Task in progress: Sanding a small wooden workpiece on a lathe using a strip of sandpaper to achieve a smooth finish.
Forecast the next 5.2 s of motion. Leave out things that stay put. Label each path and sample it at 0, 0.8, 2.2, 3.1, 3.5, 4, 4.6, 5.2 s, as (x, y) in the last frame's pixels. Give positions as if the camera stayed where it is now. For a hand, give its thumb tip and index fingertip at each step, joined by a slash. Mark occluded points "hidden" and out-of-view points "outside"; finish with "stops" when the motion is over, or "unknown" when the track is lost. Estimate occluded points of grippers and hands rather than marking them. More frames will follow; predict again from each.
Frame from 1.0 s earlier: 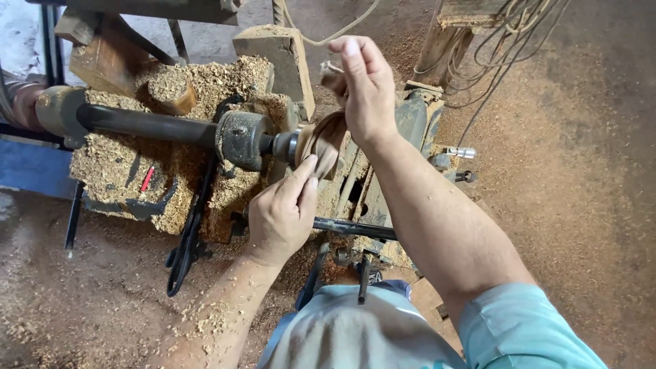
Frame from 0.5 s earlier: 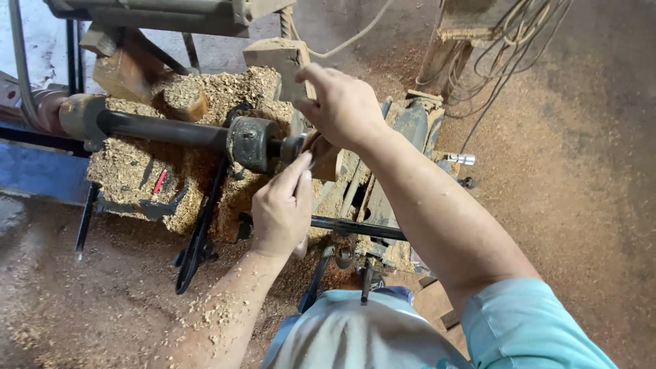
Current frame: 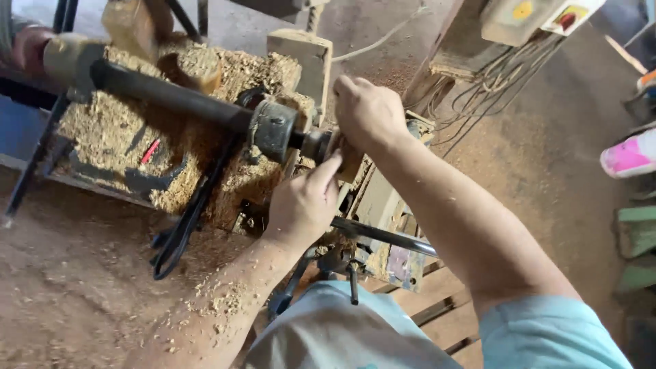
brown sandpaper strip: (334, 147) (327, 149) (323, 149) (325, 153) (332, 151) (337, 157) (353, 230) (358, 336)
left hand: (329, 176)/(341, 159) (312, 180)/(329, 172) (308, 192)/(320, 179) (325, 189)/(325, 181) (333, 189)/(331, 183) (334, 190)/(332, 202) (333, 231)/(342, 242) (332, 361)/(345, 331)
right hand: (339, 101)/(340, 96) (330, 103)/(334, 100) (322, 107)/(324, 103) (311, 105)/(320, 103) (322, 105)/(329, 106) (333, 105)/(338, 107) (371, 228)/(375, 207) (386, 340)/(388, 329)

